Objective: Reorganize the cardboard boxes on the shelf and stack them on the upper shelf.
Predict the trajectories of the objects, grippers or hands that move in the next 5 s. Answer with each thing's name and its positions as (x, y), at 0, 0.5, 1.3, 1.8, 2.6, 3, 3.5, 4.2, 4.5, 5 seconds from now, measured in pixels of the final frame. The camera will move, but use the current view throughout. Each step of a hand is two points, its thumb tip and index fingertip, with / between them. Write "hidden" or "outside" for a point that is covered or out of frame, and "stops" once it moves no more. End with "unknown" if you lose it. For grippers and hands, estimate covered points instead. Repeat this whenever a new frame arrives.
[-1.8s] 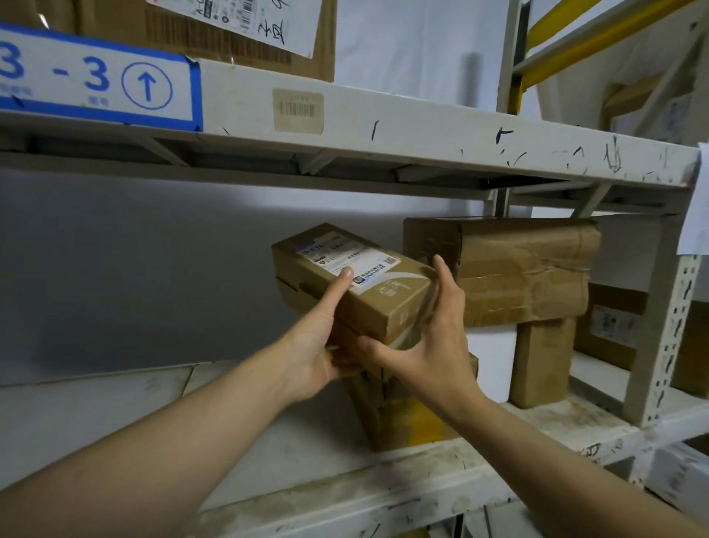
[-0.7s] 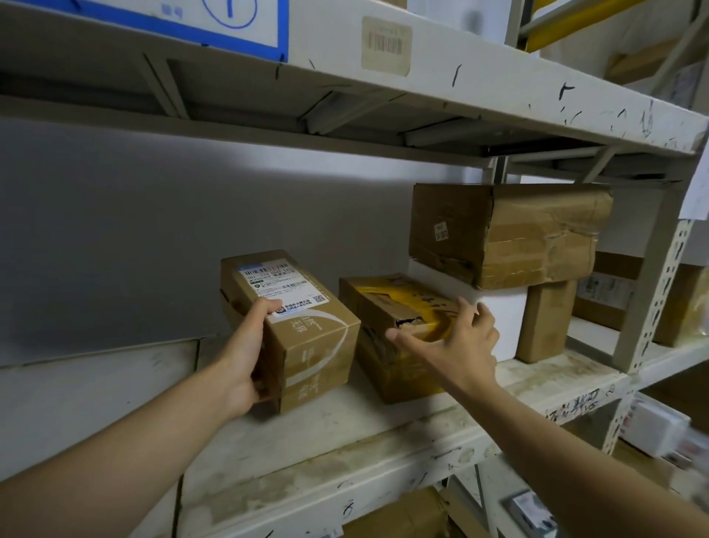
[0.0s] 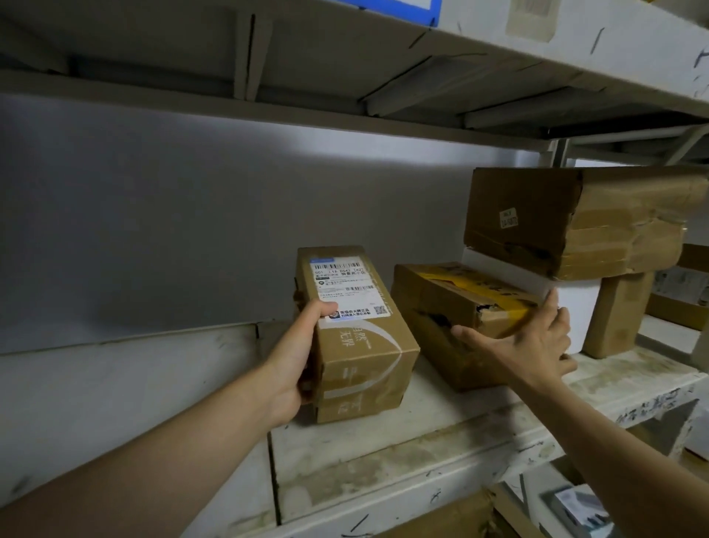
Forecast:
small cardboard box with white swirl print: (352, 333) (361, 335) (373, 321) (424, 337) outside outside outside outside outside outside
torn cardboard box with yellow tape: (463, 324) (461, 320) (462, 322) (530, 283) outside outside outside outside outside outside
left hand: (339, 305)/(354, 328) (348, 307)/(359, 328) (352, 289)/(375, 307) (405, 296)/(426, 316) outside outside unknown
right hand: (457, 328)/(550, 287) (456, 323)/(548, 285) (497, 324)/(558, 274) (672, 295)/(691, 247) outside unknown

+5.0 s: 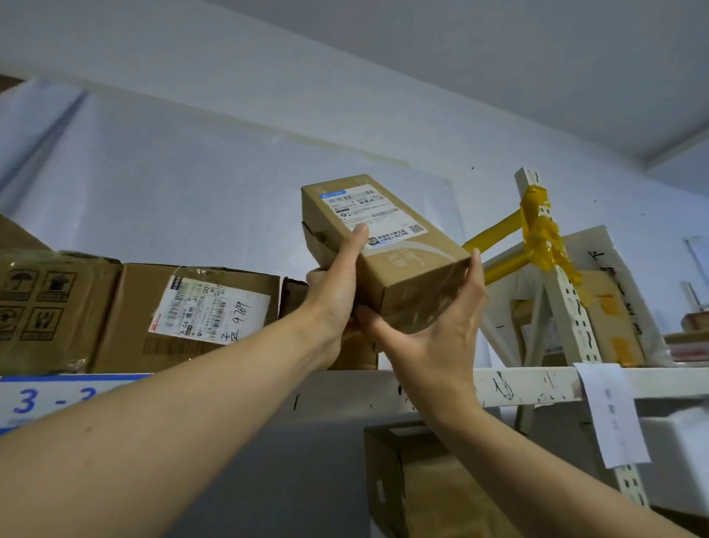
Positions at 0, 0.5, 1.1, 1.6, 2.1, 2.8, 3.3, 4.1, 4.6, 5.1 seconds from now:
small cardboard box with white swirl print: (385, 251) (455, 296) (400, 335) (411, 338) stops
torn cardboard box with yellow tape: (332, 338) (339, 329) (328, 327) stops
large creased cardboard box with Chinese print: (432, 488) (432, 488) (432, 488) (432, 488) (464, 501) (488, 499) (474, 504) outside outside outside
left hand: (373, 222)/(373, 252) (354, 339)/(330, 282) (352, 339)/(338, 292) (364, 366)/(360, 335) (410, 477)/(382, 466) (406, 433)/(427, 475) (382, 461)/(396, 484) outside outside outside/(503, 492)
right hand: (359, 311)/(471, 248) (441, 302)/(532, 273) (384, 326)/(418, 309) (471, 385)/(488, 381) (510, 437)/(528, 444) (508, 425)/(508, 452) (524, 430)/(510, 450) outside outside outside

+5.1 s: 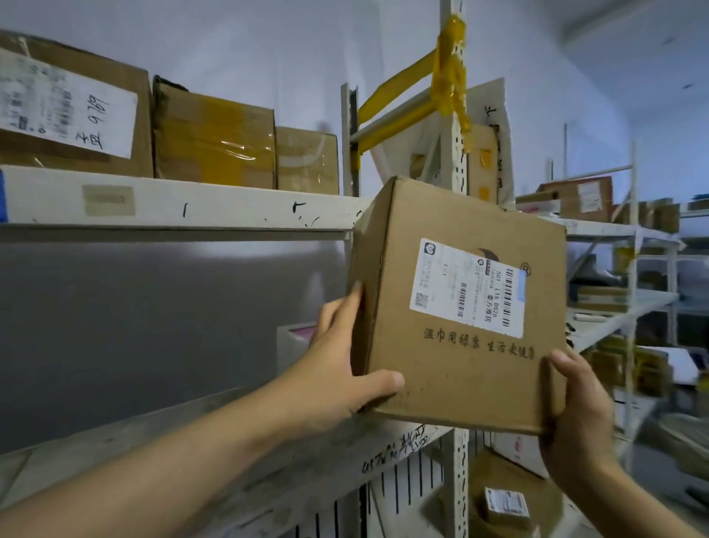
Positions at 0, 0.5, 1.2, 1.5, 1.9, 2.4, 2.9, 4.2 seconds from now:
large creased cardboard box with Chinese print: (460, 305) (500, 192) (424, 104) (408, 132) (404, 145) (391, 155) (379, 162) (383, 165)
left hand: (409, 368)/(365, 267) (434, 246)/(397, 176) (369, 75)/(370, 108) (372, 61)/(372, 105) (371, 156)/(354, 131) (345, 179)/(327, 157) (340, 178)/(310, 146) (319, 352)/(306, 320)
right hand: (552, 350)/(533, 336) (611, 260)/(609, 224) (491, 17)/(506, 8) (469, 34)/(487, 41) (447, 114)/(473, 110) (388, 156)/(408, 126) (378, 177)/(396, 144) (370, 336)/(399, 300)

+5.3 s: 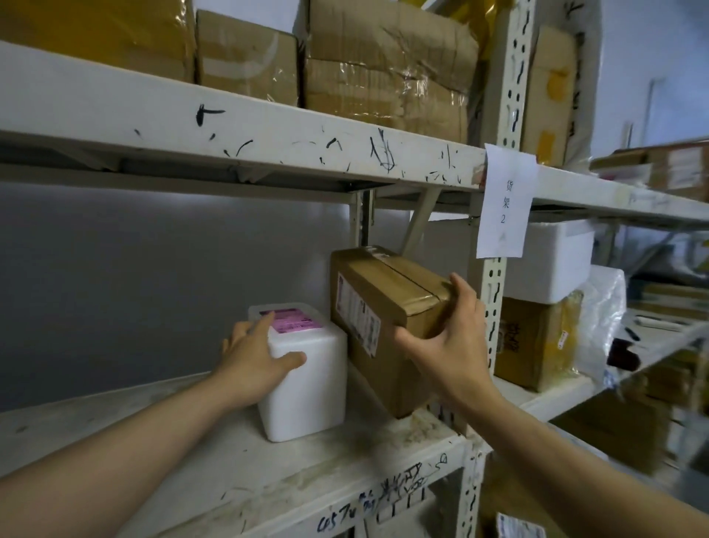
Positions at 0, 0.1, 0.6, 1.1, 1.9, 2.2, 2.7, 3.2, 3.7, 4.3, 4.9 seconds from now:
flat cardboard box with white shipping label: (392, 327) (401, 326) (414, 329) (397, 293) outside outside outside outside outside outside outside
white foam box with pink label: (301, 369) (287, 377) (173, 495) stops
left hand: (309, 354)/(275, 316) (314, 337)/(288, 323) (300, 327)/(291, 345) (271, 291)/(321, 329) outside outside outside outside outside outside (271, 275)/(284, 263)
right hand: (387, 329)/(448, 269) (400, 320)/(468, 266) (506, 297)/(537, 273) (604, 264)/(511, 262) outside outside outside outside outside (439, 4)/outside (352, 226)/(360, 220)

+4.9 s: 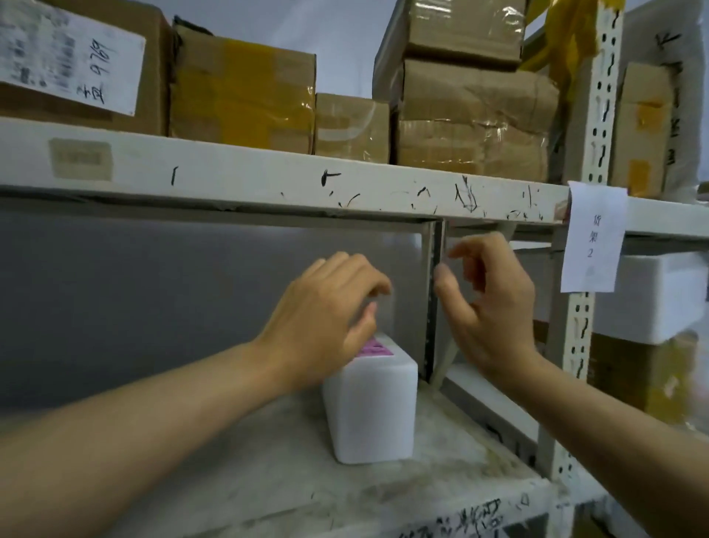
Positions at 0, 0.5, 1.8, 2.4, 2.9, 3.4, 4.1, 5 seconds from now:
white foam box with pink label: (371, 399) (366, 391) (340, 381) hidden hidden hidden outside (337, 7)
left hand: (371, 302)/(380, 293) (294, 378)/(295, 368) (235, 366)/(265, 372) (161, 279)/(196, 281) outside outside (316, 88)/(290, 29) (319, 88)/(270, 52)
right hand: (442, 264)/(448, 257) (335, 371)/(417, 334) (393, 486)/(447, 335) outside/(695, 229) unknown

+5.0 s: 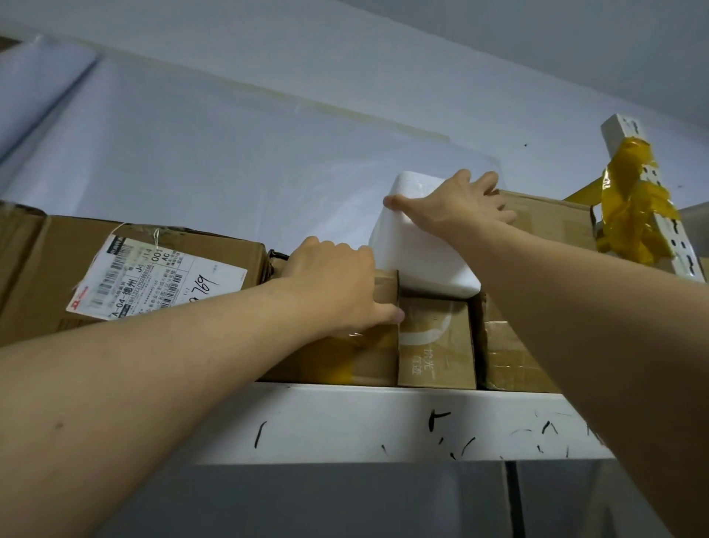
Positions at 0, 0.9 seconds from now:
right hand: (389, 196)/(459, 189) (369, 256)/(405, 201)

